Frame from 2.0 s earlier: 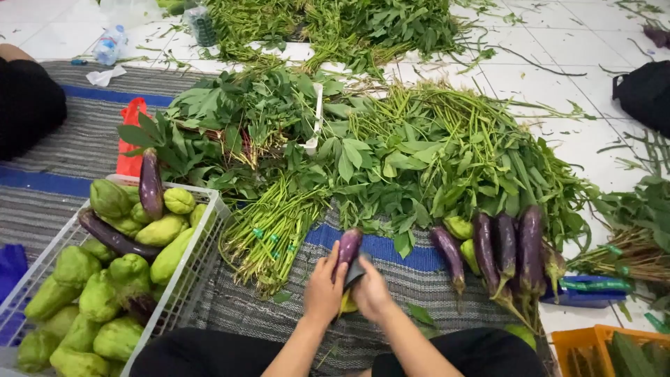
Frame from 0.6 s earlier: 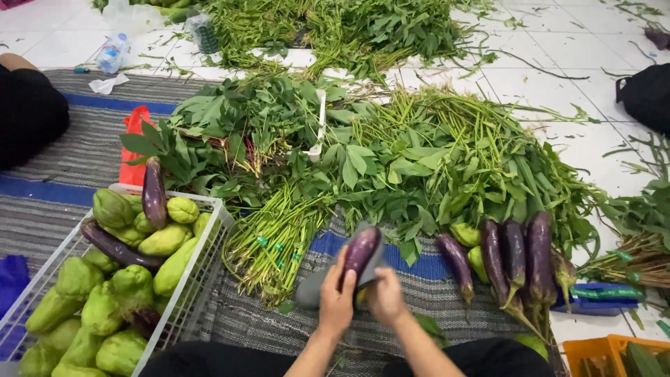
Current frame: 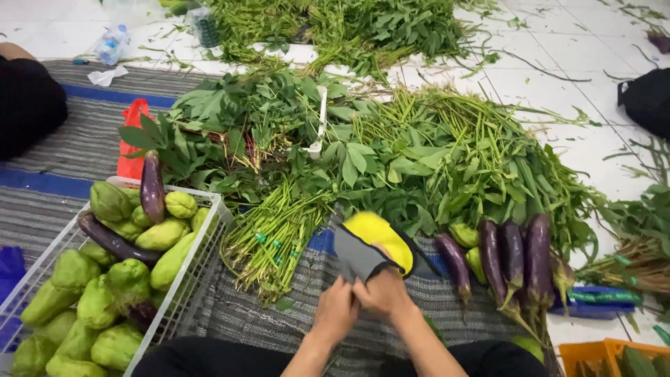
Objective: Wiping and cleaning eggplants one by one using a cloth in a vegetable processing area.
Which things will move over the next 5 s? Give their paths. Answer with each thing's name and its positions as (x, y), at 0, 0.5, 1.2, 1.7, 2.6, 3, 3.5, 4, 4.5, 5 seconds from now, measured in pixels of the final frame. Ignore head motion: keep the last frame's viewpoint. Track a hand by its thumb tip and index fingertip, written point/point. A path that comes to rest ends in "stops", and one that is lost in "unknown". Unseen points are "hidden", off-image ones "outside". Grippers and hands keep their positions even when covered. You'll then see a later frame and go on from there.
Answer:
short purple eggplant: (346, 248) (353, 252) (327, 242) (366, 252) (552, 225) (473, 223) (461, 232) (452, 237) (433, 235) (411, 238)
gray and yellow cloth: (372, 246) (401, 281) (382, 269) (390, 290) (385, 282) (385, 281) (385, 282) (387, 282) (381, 280) (377, 283)
left hand: (358, 295)/(356, 292) (347, 272)/(343, 247) (325, 259)/(317, 241) (373, 294)/(371, 257) (383, 326)/(387, 315) (381, 325)/(384, 315) (380, 325)/(384, 315) (383, 325)/(387, 314) (376, 325)/(381, 314) (375, 330)/(380, 318)
right hand: (356, 282)/(350, 256) (395, 260)/(388, 260) (375, 291)/(375, 288) (374, 258)/(367, 250) (562, 242)/(570, 225) (480, 236)/(495, 213) (472, 255)/(491, 230) (458, 253)/(491, 225) (446, 256)/(480, 217) (412, 249)/(434, 239)

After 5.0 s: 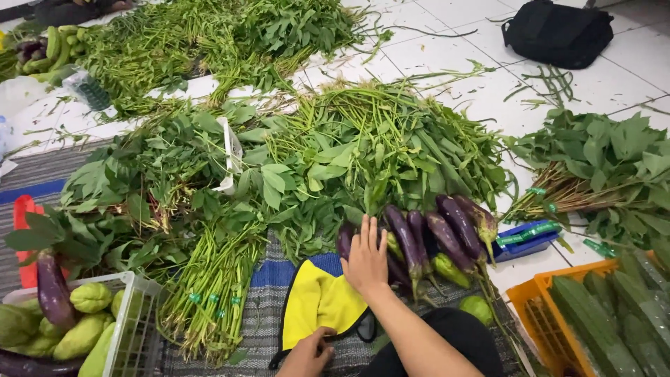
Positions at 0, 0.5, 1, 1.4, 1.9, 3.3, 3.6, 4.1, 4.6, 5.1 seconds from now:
short purple eggplant: (347, 243) (349, 264) (350, 256) (355, 266) stops
gray and yellow cloth: (320, 304) (319, 304) (317, 304) (296, 311) (347, 295) (339, 289) (344, 283) (344, 291) (328, 303) (323, 306)
long dark purple eggplant: (37, 367) (37, 367) (37, 367) (37, 367) (37, 367) (24, 352) (28, 353) (35, 330) (99, 297) (263, 276)
left hand: (329, 353)/(334, 337) (329, 354)/(333, 337) (324, 357)/(321, 349) (298, 326)/(294, 317) (313, 351)/(304, 330) (37, 361)/outside (15, 368)/outside outside (56, 327)/(49, 308) (224, 320)/(232, 302)
right hand: (343, 258)/(360, 241) (346, 280)/(364, 278) (349, 274)/(363, 253) (309, 354)/(305, 320) (388, 267)/(363, 266) (351, 298)/(357, 282) (358, 292)/(364, 275) (358, 299)/(362, 283) (340, 305)/(345, 292) (344, 309)/(339, 301)

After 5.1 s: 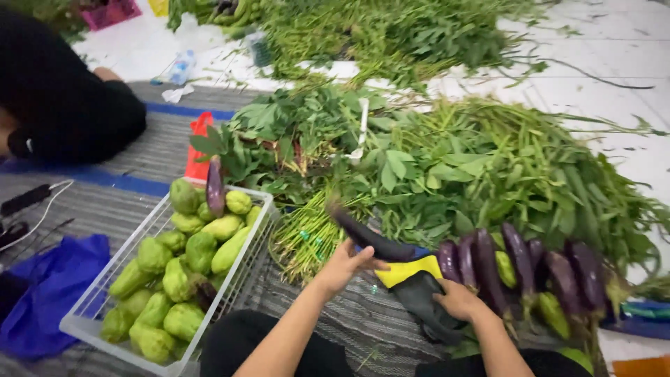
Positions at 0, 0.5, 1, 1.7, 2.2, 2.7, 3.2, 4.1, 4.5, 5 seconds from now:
gray and yellow cloth: (419, 288) (459, 262) (461, 251) (430, 255) (455, 270) (440, 247) (408, 252) (398, 243) (398, 254) (427, 253)
long dark purple eggplant: (375, 241) (392, 233) (383, 238) (385, 235) (411, 230) (426, 227) (392, 234) (387, 257) (384, 238) (406, 282)
left hand: (371, 251)/(374, 242) (389, 247)/(386, 199) (361, 223)/(398, 223) (379, 220)/(392, 219) (392, 209)/(420, 218) (430, 261)/(427, 225) (396, 257)/(409, 234) (377, 244)/(401, 249) (364, 233)/(393, 232) (394, 256)/(418, 280)
right hand: (439, 298)/(434, 291) (502, 246)/(484, 242) (532, 255)/(517, 239) (477, 230)/(467, 231) (504, 245)/(488, 243) (435, 255)/(425, 232) (413, 284)/(413, 242) (387, 270)/(386, 237) (388, 283)/(377, 257) (425, 257)/(416, 243)

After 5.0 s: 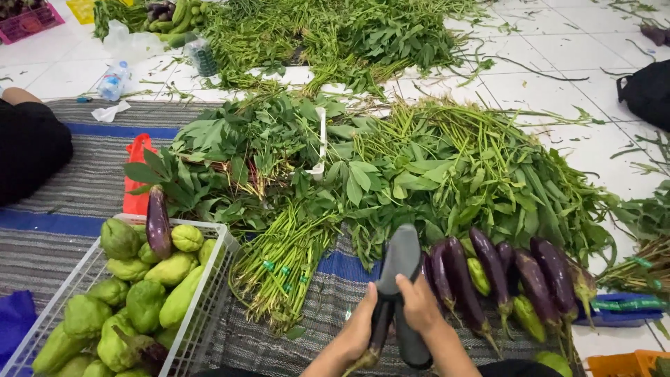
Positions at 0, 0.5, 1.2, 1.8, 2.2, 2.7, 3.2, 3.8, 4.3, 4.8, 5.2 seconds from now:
gray and yellow cloth: (402, 274) (363, 289) (368, 285) (360, 294) (401, 270) (382, 285) (389, 276) (367, 303) (392, 280) (404, 272) (381, 290)
long dark purple eggplant: (383, 312) (353, 262) (358, 270) (351, 266) (395, 318) (366, 282) (374, 284) (352, 272) (378, 305) (389, 319) (367, 269)
left hand: (368, 286)/(396, 307) (344, 265)/(374, 278) (348, 269)/(374, 270) (336, 266)/(363, 266) (385, 298)/(403, 313) (354, 283)/(380, 283) (367, 284)/(381, 262) (348, 267)/(358, 250) (367, 289)/(395, 287) (376, 296)/(387, 286) (352, 271)/(375, 253)
right hand: (400, 279)/(389, 264) (355, 318)/(337, 302) (364, 319)/(354, 298) (360, 335)/(352, 316) (410, 274)/(394, 260) (390, 299)/(377, 306) (387, 301)/(370, 301) (363, 326)/(348, 322) (395, 304)/(389, 293) (401, 285)/(391, 292) (375, 326)/(383, 329)

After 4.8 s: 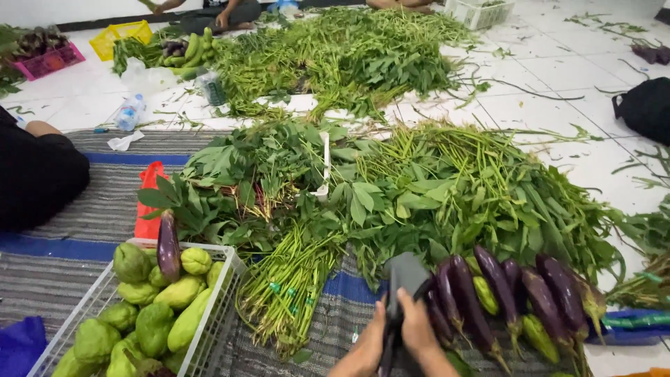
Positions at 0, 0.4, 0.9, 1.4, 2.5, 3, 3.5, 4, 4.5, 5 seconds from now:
gray and yellow cloth: (406, 283) (385, 303) (402, 284) (398, 302) (401, 290) (375, 298) (400, 283) (377, 289) (388, 300) (376, 285)
long dark purple eggplant: (392, 330) (368, 280) (388, 333) (396, 312) (384, 335) (366, 288) (388, 328) (366, 294) (382, 300) (367, 291)
left hand: (378, 306)/(389, 297) (353, 282)/(377, 264) (376, 304)/(385, 287) (391, 314)/(397, 307) (383, 311)/(388, 307) (364, 293)/(365, 298) (382, 306)/(386, 303) (365, 291)/(369, 292) (376, 292)/(381, 308) (373, 304)/(389, 325)
right hand: (404, 296)/(394, 304) (379, 340)/(387, 343) (403, 308)/(393, 292) (419, 296)/(414, 284) (402, 288)/(393, 288) (373, 305)/(362, 299) (404, 283)/(391, 284) (373, 310)/(366, 291) (412, 292)/(396, 288) (365, 308)/(367, 270)

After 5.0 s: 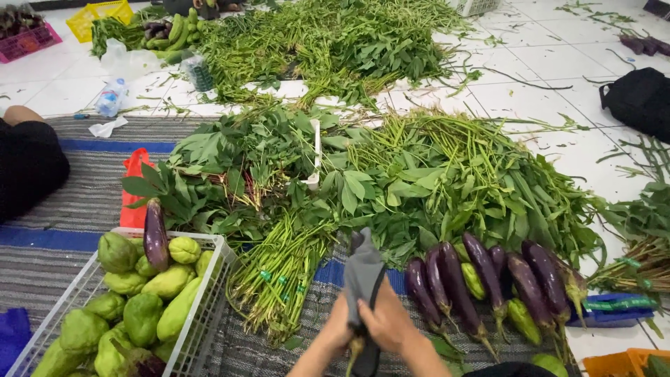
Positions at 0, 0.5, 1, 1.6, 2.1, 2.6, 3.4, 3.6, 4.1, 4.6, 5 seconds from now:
gray and yellow cloth: (364, 278) (352, 299) (384, 267) (383, 267) (350, 269) (390, 263) (364, 280) (385, 265) (362, 284) (401, 272) (371, 271)
long dark purple eggplant: (356, 283) (337, 276) (369, 311) (378, 311) (377, 312) (376, 312) (357, 277) (371, 302) (347, 280) (375, 297) (344, 289)
left hand: (361, 296)/(378, 316) (316, 271)/(352, 278) (353, 288)/(386, 302) (358, 292)/(384, 332) (320, 273)/(332, 275) (371, 294)/(381, 306) (342, 270)/(363, 281) (359, 287)/(374, 297) (333, 270)/(347, 270) (368, 291)/(373, 311) (330, 270)/(348, 279)
right hand: (354, 300)/(355, 262) (344, 334)/(333, 324) (377, 283)/(369, 278) (402, 269)/(387, 267) (347, 325)/(335, 317) (384, 277)/(387, 257) (355, 305)/(348, 298) (383, 282)/(374, 277) (351, 316)/(349, 318) (406, 267)/(400, 276) (360, 304)/(356, 307)

